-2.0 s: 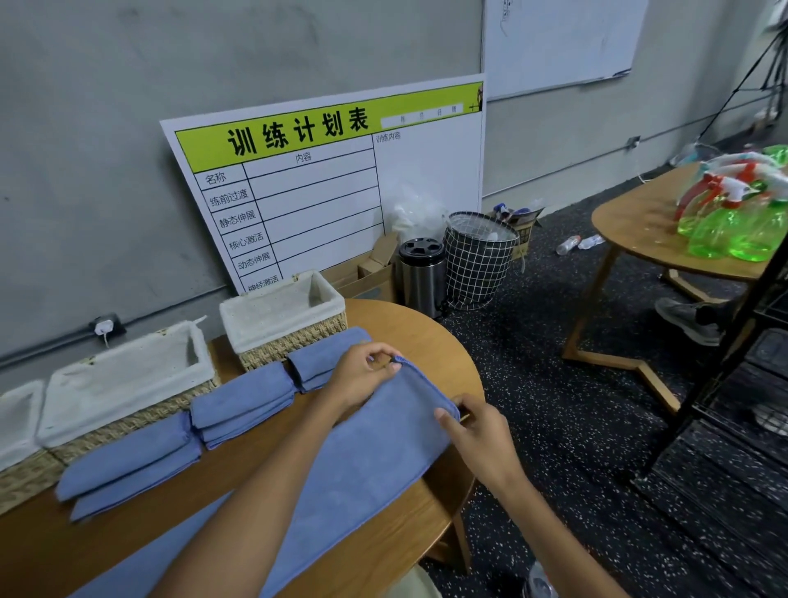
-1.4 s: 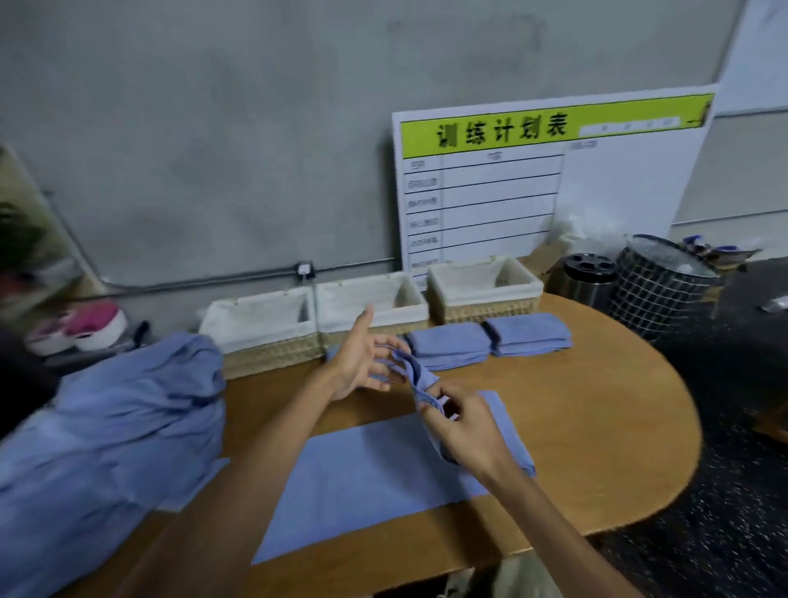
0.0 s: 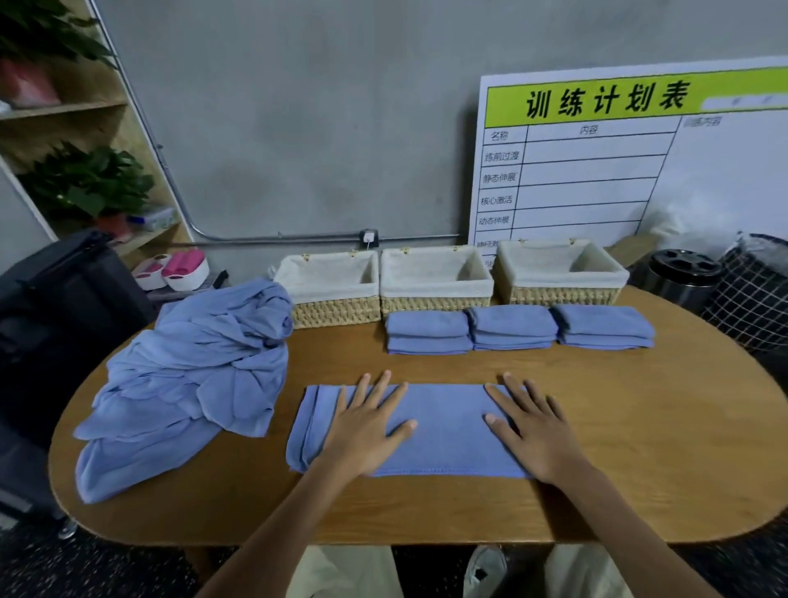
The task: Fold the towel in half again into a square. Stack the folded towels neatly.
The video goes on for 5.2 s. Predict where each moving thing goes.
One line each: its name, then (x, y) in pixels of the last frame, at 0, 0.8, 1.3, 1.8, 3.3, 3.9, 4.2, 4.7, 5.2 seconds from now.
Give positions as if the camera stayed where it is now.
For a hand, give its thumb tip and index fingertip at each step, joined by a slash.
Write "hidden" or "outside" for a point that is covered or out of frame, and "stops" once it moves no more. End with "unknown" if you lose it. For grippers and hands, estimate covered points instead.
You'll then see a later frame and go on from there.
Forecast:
blue towel: (441, 429) (431, 429) (430, 431) (429, 432) (369, 429) (351, 435) (344, 439) (361, 419) (375, 392)
left hand: (415, 423)/(405, 382) (397, 417)/(384, 381) (362, 419)/(372, 415) (361, 421)/(371, 413) (450, 407)/(462, 407) (308, 435)/(314, 430) (297, 449)/(305, 439) (357, 435)/(356, 410) (398, 434)/(390, 428)
right hand: (495, 415)/(487, 381) (515, 404)/(516, 383) (515, 406)/(520, 386) (511, 405)/(518, 382) (475, 342)/(464, 330) (329, 360)/(311, 332) (339, 384)/(316, 374) (376, 409)/(354, 403) (396, 401)/(392, 396)

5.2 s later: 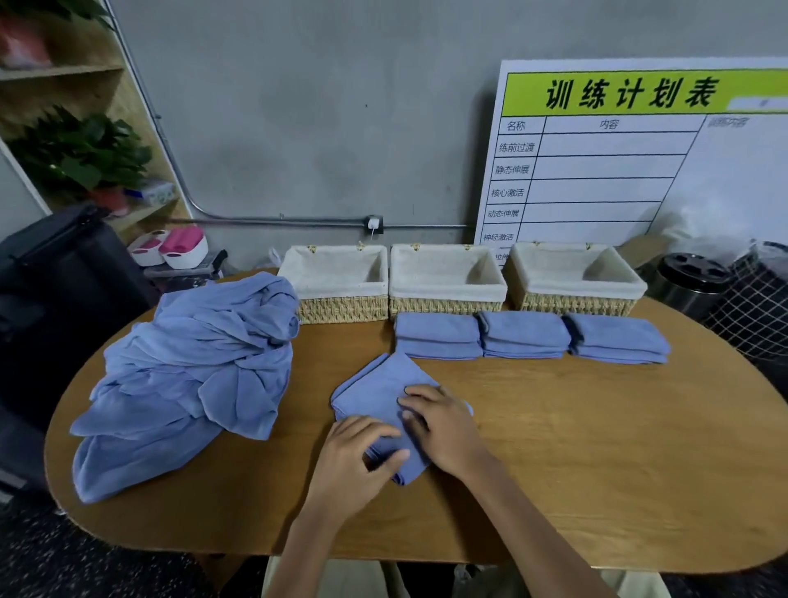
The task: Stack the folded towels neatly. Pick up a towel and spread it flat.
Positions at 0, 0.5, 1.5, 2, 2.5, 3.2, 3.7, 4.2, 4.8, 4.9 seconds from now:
blue towel: (384, 401) (402, 406) (403, 409) (407, 405) (406, 403) (395, 407) (363, 381) (347, 335) (352, 327) (353, 327)
left hand: (407, 447)/(398, 439) (393, 448)/(386, 448) (391, 398)/(340, 359) (391, 378)/(347, 348) (388, 391)/(350, 364) (381, 411)/(356, 351) (349, 366)/(347, 341) (314, 331)/(332, 322) (329, 329)/(322, 310) (330, 327)/(323, 310)
right hand: (405, 411)/(400, 402) (437, 447)/(432, 421) (431, 391)/(437, 369) (431, 387)/(438, 361) (432, 391)/(443, 364) (424, 387)/(439, 365) (395, 401)/(387, 372) (369, 360)/(377, 333) (368, 357)/(384, 325) (368, 356)/(384, 324)

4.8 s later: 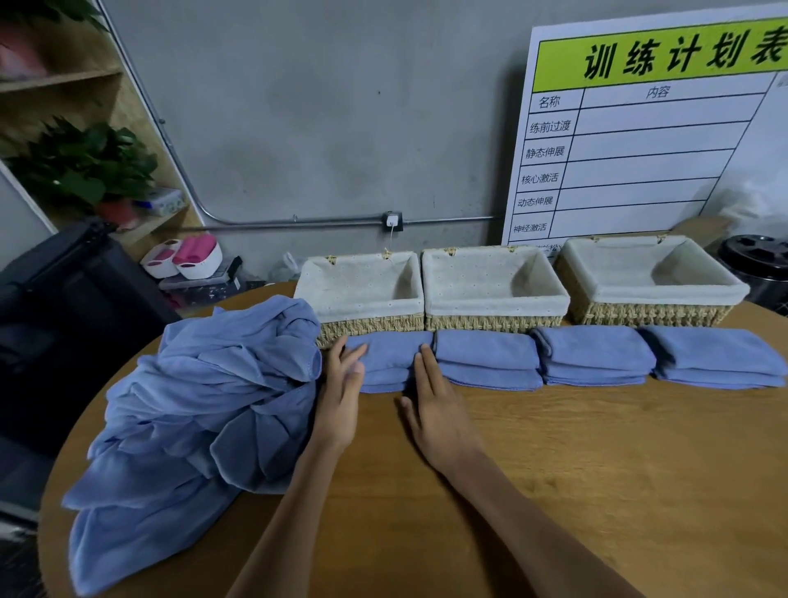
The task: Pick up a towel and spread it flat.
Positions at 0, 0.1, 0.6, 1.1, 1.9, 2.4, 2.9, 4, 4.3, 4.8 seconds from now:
blue towel: (388, 360) (388, 360) (389, 361) (394, 382) stops
blue towel: hidden hidden hidden (253, 355) (318, 293) (429, 291) (511, 326) (436, 340) (462, 358) (458, 348)
left hand: (359, 361)/(349, 336) (361, 360)/(350, 336) (384, 384)/(374, 349) (255, 323)/(260, 316) (315, 187)/(287, 217) outside/(539, 86) (512, 269)/(490, 292) (501, 232)/(486, 268) (475, 222)/(462, 259) (428, 279)/(399, 290)
right hand: (407, 392)/(424, 351) (407, 391)/(424, 350) (411, 391)/(416, 354) (272, 340)/(299, 360) (353, 156)/(349, 185) (519, 130)/(517, 170) (571, 198)/(634, 190) (507, 230)/(487, 234) (471, 241)/(475, 255) (492, 247)/(499, 248)

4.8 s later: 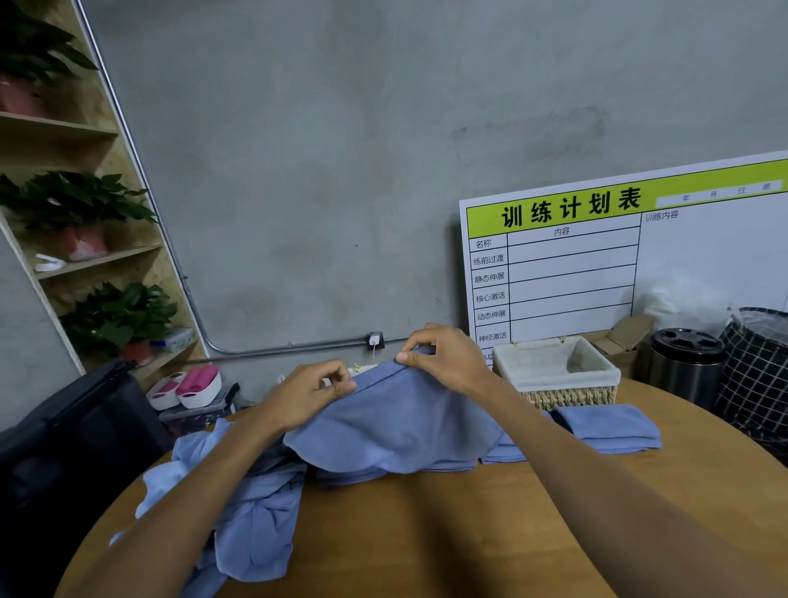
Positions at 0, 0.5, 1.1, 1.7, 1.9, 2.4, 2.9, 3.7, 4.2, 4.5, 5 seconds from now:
blue towel: (382, 425) (383, 404) (381, 416) (368, 407) (384, 422) (412, 401) (438, 469) outside (503, 594) (491, 595) (493, 597)
left hand: (357, 380)/(344, 390) (362, 348)/(353, 362) (331, 361)/(328, 393) (227, 335)/(211, 353) (241, 349)/(225, 371) (236, 337)/(244, 348) (212, 337)/(217, 331) (392, 506)/(399, 503) (362, 520)/(360, 500) (344, 510)/(336, 501) (348, 495)/(344, 487)
right hand: (397, 357)/(402, 357) (415, 300)/(419, 310) (439, 296)/(446, 304) (519, 262)/(522, 270) (534, 279)/(534, 286) (558, 284)/(560, 294) (678, 237)/(692, 254) (604, 451)/(614, 457) (586, 488)/(581, 470) (585, 486)/(581, 470) (584, 486)/(577, 462)

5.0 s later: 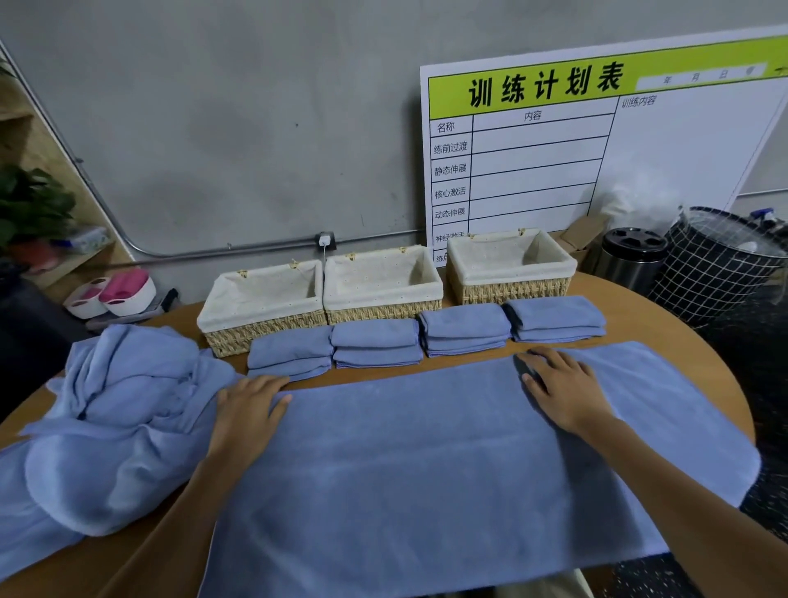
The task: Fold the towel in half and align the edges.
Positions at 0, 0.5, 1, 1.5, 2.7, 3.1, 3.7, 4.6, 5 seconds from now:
blue towel: (431, 475) (425, 452) (430, 474) (422, 454) (444, 477) (442, 484) (442, 456) (435, 448) (437, 430)
left hand: (284, 394)/(281, 386) (274, 375)/(275, 387) (275, 419)/(273, 423) (269, 403)/(270, 407) (261, 542)/(266, 535) (265, 519)/(249, 524) (333, 492)/(334, 430) (406, 484)/(406, 458) (408, 470)/(398, 465)
right hand: (527, 374)/(523, 352) (511, 347)/(512, 351) (525, 381)/(531, 389) (521, 364)/(529, 371) (575, 469)/(576, 463) (577, 494)/(582, 481) (571, 460)/(575, 444) (629, 443)/(624, 436) (627, 414)/(621, 414)

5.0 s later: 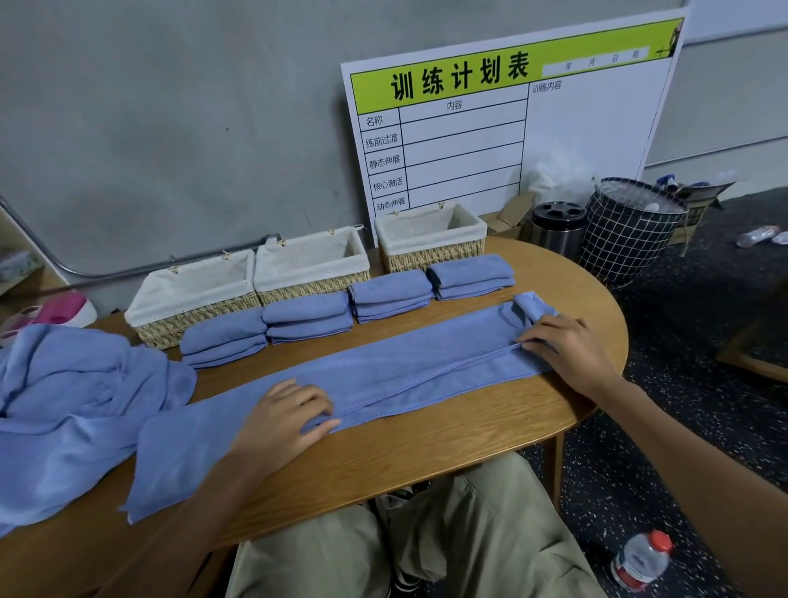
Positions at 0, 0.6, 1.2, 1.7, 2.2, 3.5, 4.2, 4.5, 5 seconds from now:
blue towel: (363, 380) (373, 389) (390, 392) (450, 380) (462, 385) (474, 375) (414, 379) (327, 402) (306, 408)
left hand: (335, 416)/(329, 416) (341, 424)/(331, 435) (435, 339)/(436, 342) (565, 308)/(572, 314) (570, 307)/(558, 307) (584, 292)/(582, 278) (470, 222)/(491, 241) (279, 218)/(332, 257) (149, 316)/(200, 352)
right hand: (527, 343)/(523, 344) (541, 358)/(545, 370) (552, 322)/(566, 312) (593, 333)/(600, 318) (596, 347)/(594, 330) (595, 331)/(606, 336) (516, 280)/(524, 300) (341, 305)/(352, 322) (181, 420)/(197, 425)

